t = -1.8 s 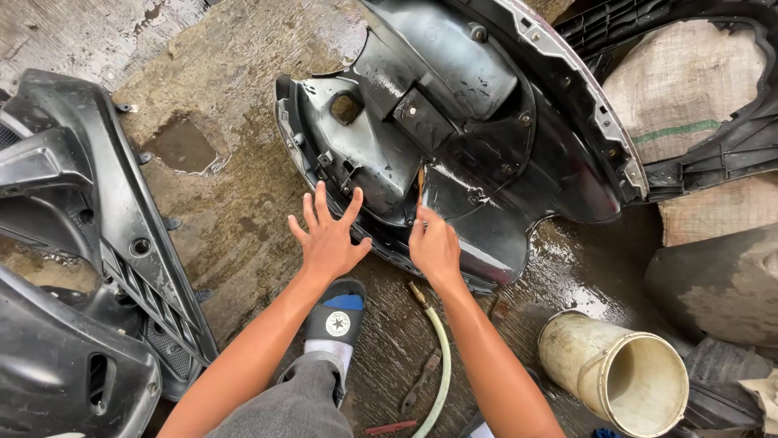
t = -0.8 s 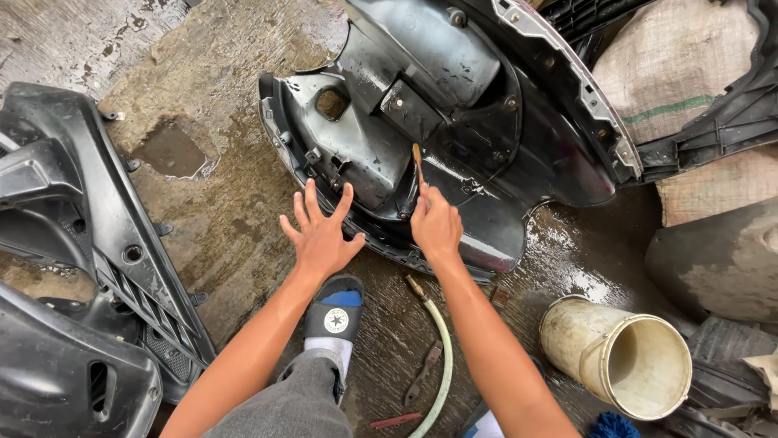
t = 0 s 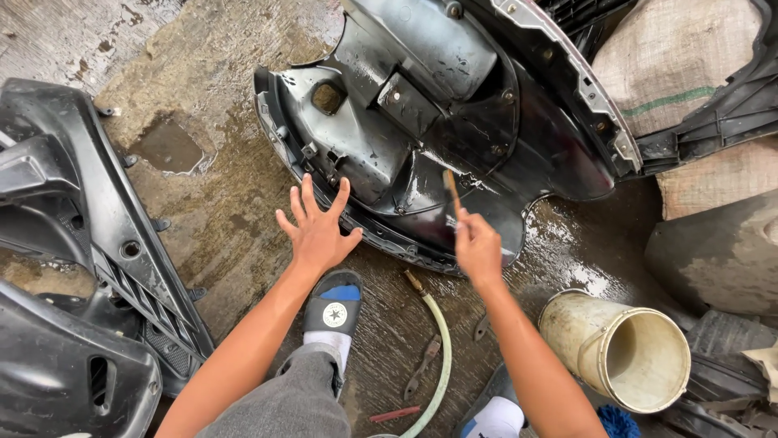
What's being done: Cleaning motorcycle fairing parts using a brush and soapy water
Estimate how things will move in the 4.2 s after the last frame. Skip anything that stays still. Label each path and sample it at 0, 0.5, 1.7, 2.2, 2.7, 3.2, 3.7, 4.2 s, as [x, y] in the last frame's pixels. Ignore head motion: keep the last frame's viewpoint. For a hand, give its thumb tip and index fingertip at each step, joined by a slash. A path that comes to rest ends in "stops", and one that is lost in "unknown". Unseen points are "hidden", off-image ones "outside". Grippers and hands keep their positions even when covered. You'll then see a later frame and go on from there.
black fairing shell with silver rim: [450, 119] [450, 119] [450, 119] [439, 118] [432, 114] [434, 126] [444, 83] [444, 129]
orange toothbrush: [455, 197] [415, 223] [481, 189] [588, 219] outside outside [663, 160] [506, 269]
left hand: [357, 231]/[344, 179] [356, 229]/[342, 179] [356, 226]/[343, 176] [354, 211]/[313, 165] [372, 215]/[343, 204] [333, 194]/[327, 180] outside outside
right hand: [461, 226]/[457, 222] [427, 255]/[421, 248] [479, 220]/[478, 212] [604, 232]/[603, 232] [637, 16]/[631, 35] [578, 43]/[609, 38] [569, 138]/[583, 152] [444, 243]/[453, 250]

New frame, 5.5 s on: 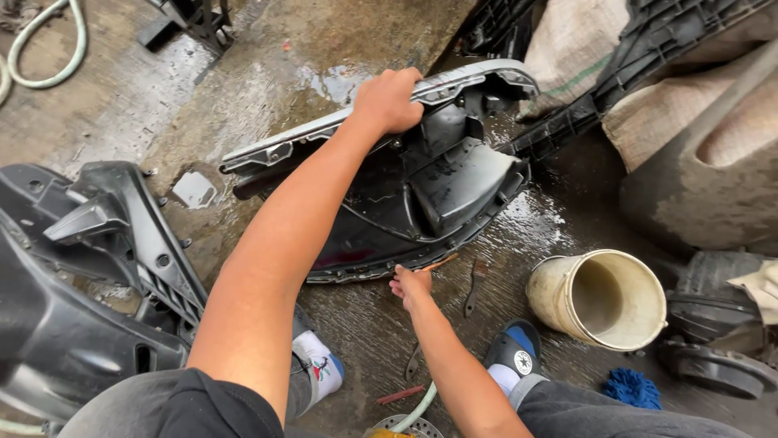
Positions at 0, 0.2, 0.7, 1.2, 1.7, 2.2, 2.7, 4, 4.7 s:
orange toothbrush: [438, 262] [440, 266] [433, 276] [448, 296] [451, 386] stops
pale green hose with brass nozzle: [421, 408] [421, 408] [421, 408] [421, 408] [421, 408] [411, 387] [385, 421] [300, 394] [268, 394]
left hand: [407, 106]/[414, 82] [406, 107]/[410, 82] [410, 112]/[403, 57] [401, 228]/[394, 200] [395, 299]/[387, 283] [402, 288]/[404, 286] [384, 269]/[388, 261] [334, 257]/[335, 250] [301, 266]/[296, 262]
right hand: [400, 267]/[409, 273] [400, 266]/[403, 277] [403, 266]/[406, 271] [441, 269]/[432, 288] [415, 306]/[432, 294] [438, 333]/[438, 333] [413, 314]/[422, 322] [354, 259]/[355, 242] [305, 272]/[303, 257]

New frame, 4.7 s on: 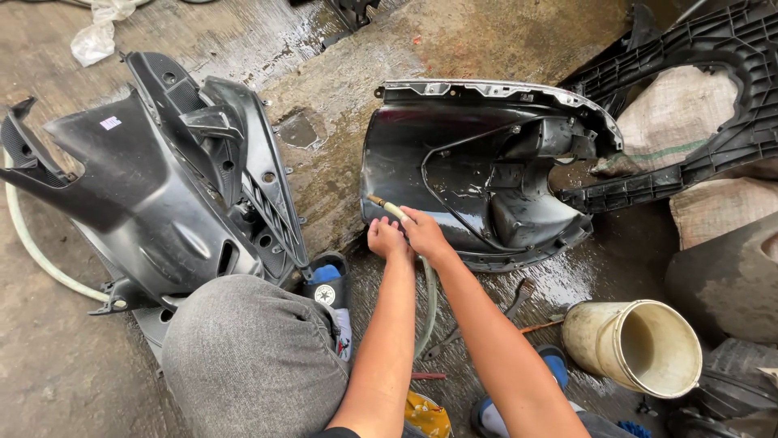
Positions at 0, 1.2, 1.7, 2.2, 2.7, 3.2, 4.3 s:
pale green hose with brass nozzle: [428, 268] [459, 244] [484, 243] [503, 223] [483, 211] [529, 188] [583, 232]
left hand: [384, 220]/[376, 217] [396, 216]/[387, 211] [409, 202]/[398, 187] [413, 136]/[409, 98] [389, 145]/[373, 110] [433, 140]/[434, 99] [458, 201]/[451, 176]
right hand: [402, 220]/[399, 209] [439, 181]/[439, 162] [477, 196]/[479, 178] [500, 212]/[503, 195] [459, 199]/[457, 177] [495, 185]/[498, 169] [557, 213]/[566, 201]

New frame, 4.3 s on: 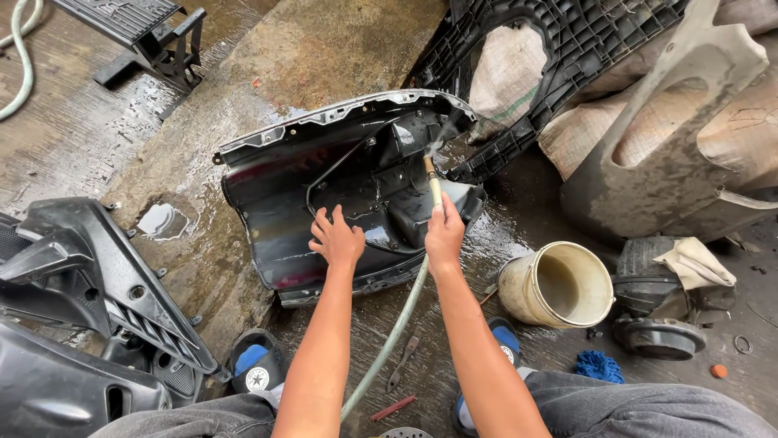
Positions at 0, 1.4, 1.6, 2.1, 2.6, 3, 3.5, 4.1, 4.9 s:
pale green hose with brass nozzle: [428, 255] [366, 349] [390, 344] [433, 342] [436, 354] [448, 340] [439, 348] [433, 351] [429, 347]
dark-handled paintbrush: [452, 291] [452, 291] [452, 291] [452, 291] [452, 291] [452, 291] [460, 283] [594, 211] [574, 240]
left hand: [355, 230]/[339, 209] [278, 298]/[250, 286] [292, 304]/[268, 285] [397, 256]/[393, 266] [411, 261]/[406, 266] [429, 290]/[421, 290] [402, 304]/[397, 310] [437, 290]/[431, 290] [333, 267]/[340, 225]
right hand: [440, 208]/[444, 193] [323, 319]/[314, 307] [352, 316]/[343, 302] [423, 305]/[422, 289] [428, 316]/[429, 300] [456, 323]/[447, 322] [452, 298]/[459, 306] [601, 207]/[600, 199] [573, 246]/[577, 237]

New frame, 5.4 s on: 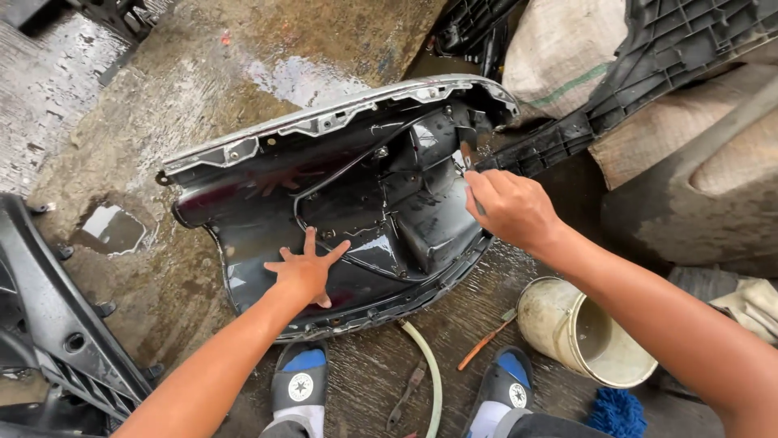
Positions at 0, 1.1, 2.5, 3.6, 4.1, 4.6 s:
dark-handled paintbrush: [469, 173] [464, 164] [473, 123] [500, 102] [486, 89] [477, 91]
right hand: [471, 184]/[471, 177] [462, 175]/[462, 165] [483, 120]/[478, 128] [500, 105]/[504, 128] [484, 89]/[480, 92] [474, 76]/[474, 94]

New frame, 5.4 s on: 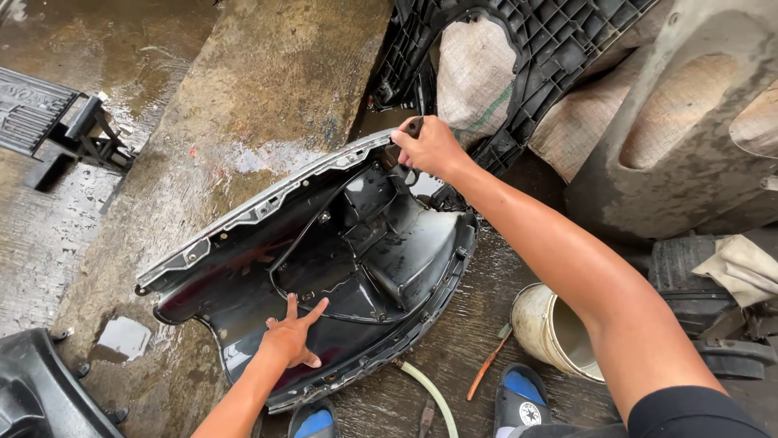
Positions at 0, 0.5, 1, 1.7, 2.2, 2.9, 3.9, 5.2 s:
dark-handled paintbrush: [402, 139] [414, 158] [437, 171] [436, 173] [467, 211] [592, 295] [199, 297] [193, 319]
left hand: [309, 368]/[323, 302] [310, 369]/[324, 303] [310, 366]/[322, 302] [309, 365]/[321, 301] [311, 370]/[319, 304] [316, 373]/[324, 305] [334, 357]/[315, 327] [301, 384]/[279, 348]
right hand: [396, 136]/[396, 144] [408, 157]/[408, 159] [440, 177]/[433, 172] [438, 177]/[434, 168] [493, 209]/[490, 206] [581, 300]/[580, 295] [203, 306]/[194, 293] [180, 321]/[175, 307]

